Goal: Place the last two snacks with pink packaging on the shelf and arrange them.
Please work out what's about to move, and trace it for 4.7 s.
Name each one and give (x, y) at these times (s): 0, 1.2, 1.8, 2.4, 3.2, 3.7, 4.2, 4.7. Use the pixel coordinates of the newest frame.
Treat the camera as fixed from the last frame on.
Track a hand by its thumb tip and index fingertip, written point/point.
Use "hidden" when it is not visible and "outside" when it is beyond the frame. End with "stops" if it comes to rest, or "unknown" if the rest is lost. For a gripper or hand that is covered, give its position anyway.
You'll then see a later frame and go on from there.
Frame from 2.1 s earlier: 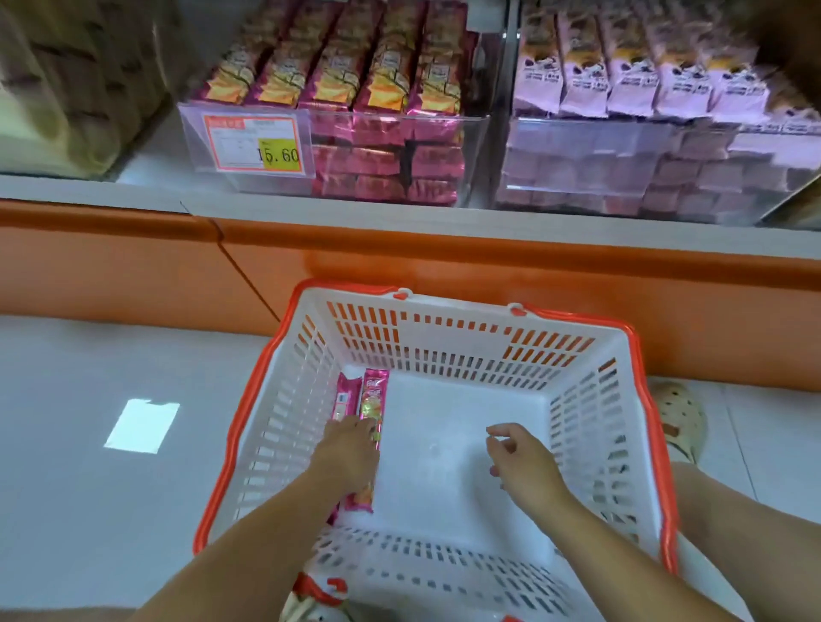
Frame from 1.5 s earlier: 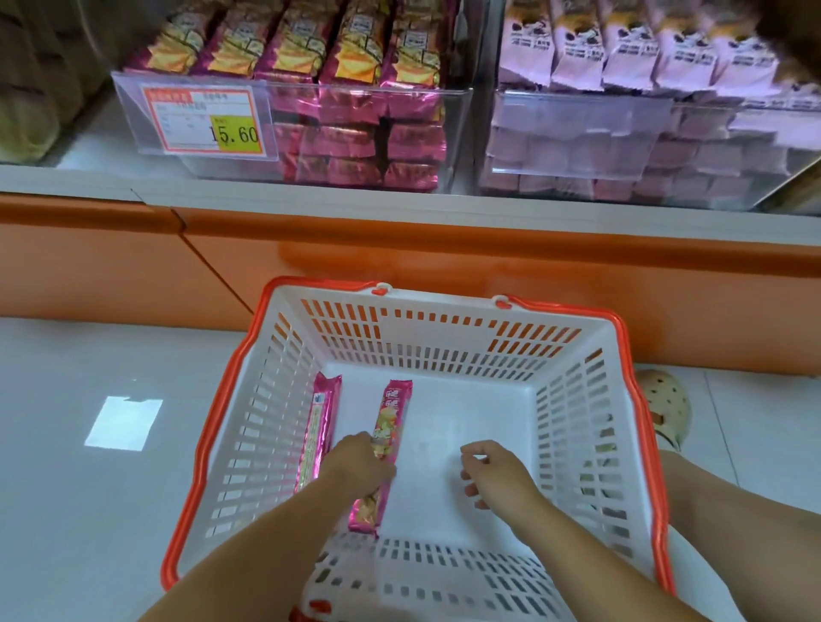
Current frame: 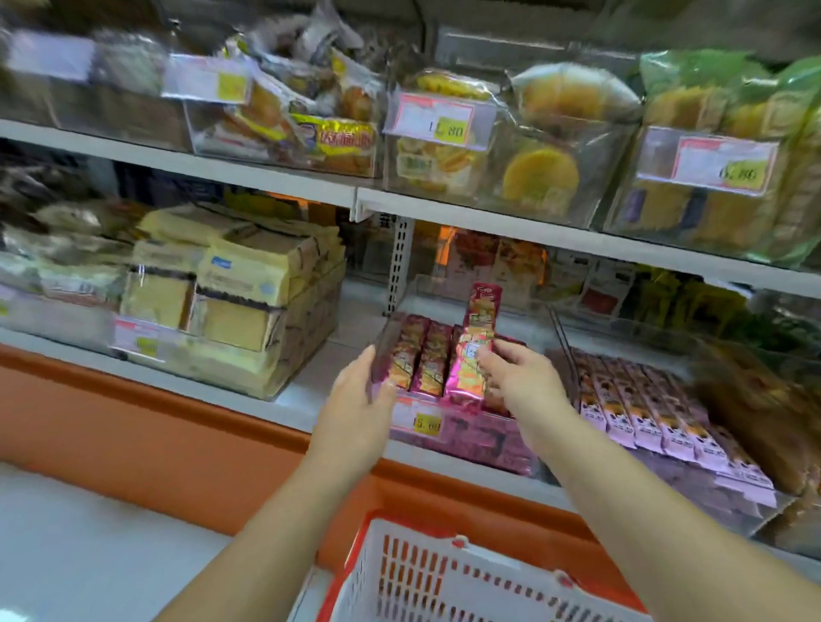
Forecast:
long magenta snack pack: (472, 349) (405, 345) stops
long magenta snack pack: hidden outside outside outside (518, 510) (449, 342) (432, 347) (431, 345)
left hand: (390, 372)/(373, 337) outside outside outside (471, 518)/(470, 480) (391, 369)/(395, 329) (386, 368)/(400, 348) (387, 372)/(398, 347)
right hand: (476, 348)/(474, 338) outside outside outside (511, 549)/(525, 488) (447, 340)/(449, 340) (444, 341)/(447, 339) (416, 344)/(440, 323)

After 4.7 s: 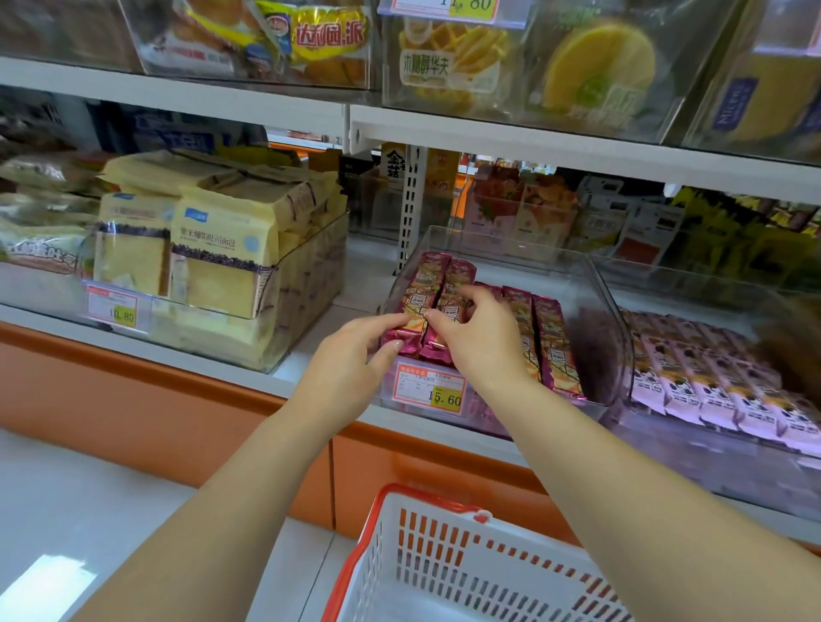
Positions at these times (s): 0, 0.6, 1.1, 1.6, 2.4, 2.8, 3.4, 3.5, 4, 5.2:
long magenta snack pack: (449, 305) (470, 306) stops
left hand: (397, 339)/(409, 309) (442, 607)/(443, 564) outside outside outside outside (701, 433)/(670, 385) (696, 444)/(660, 396) (702, 460)/(661, 407) (747, 443)/(734, 365)
right hand: (431, 305)/(459, 280) (527, 583)/(521, 555) outside outside outside outside/(785, 568) outside outside/(820, 388) outside (770, 435)/(769, 374)

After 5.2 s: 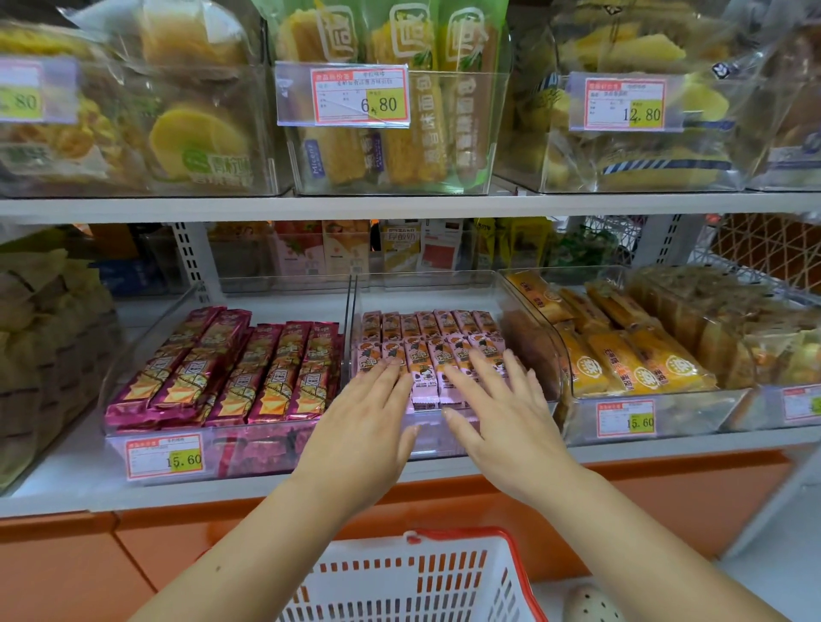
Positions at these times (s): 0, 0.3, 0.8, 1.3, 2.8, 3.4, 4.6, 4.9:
left hand: (426, 416)/(415, 353) (412, 417)/(403, 354) (424, 426)/(408, 363) (375, 367)/(361, 324) (337, 360)/(342, 336) (200, 362)/(195, 325) (123, 411)/(147, 370) (143, 412)/(151, 372)
right hand: (448, 402)/(447, 352) (420, 414)/(422, 365) (463, 394)/(473, 355) (409, 373)/(414, 340) (416, 326)/(421, 317) (297, 352)/(289, 310) (163, 401)/(175, 372) (208, 422)/(227, 388)

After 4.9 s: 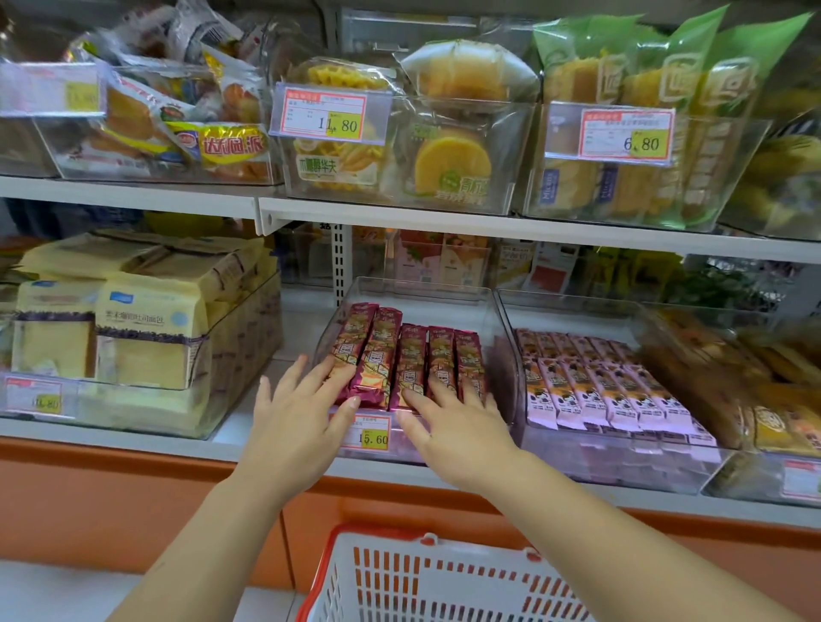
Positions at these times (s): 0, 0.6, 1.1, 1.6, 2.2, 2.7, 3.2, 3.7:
left hand: (356, 391)/(351, 356) (445, 373)/(428, 337) (543, 402)/(543, 356) (554, 405)/(556, 375) (564, 413)/(564, 380) (564, 413)/(562, 381) (572, 421)/(559, 400) (589, 417)/(572, 381)
right hand: (403, 409)/(405, 380) (530, 372)/(514, 337) (553, 406)/(553, 368) (604, 407)/(598, 374) (599, 417)/(589, 379) (628, 415)/(614, 379) (641, 419)/(630, 382) (630, 421)/(621, 381)

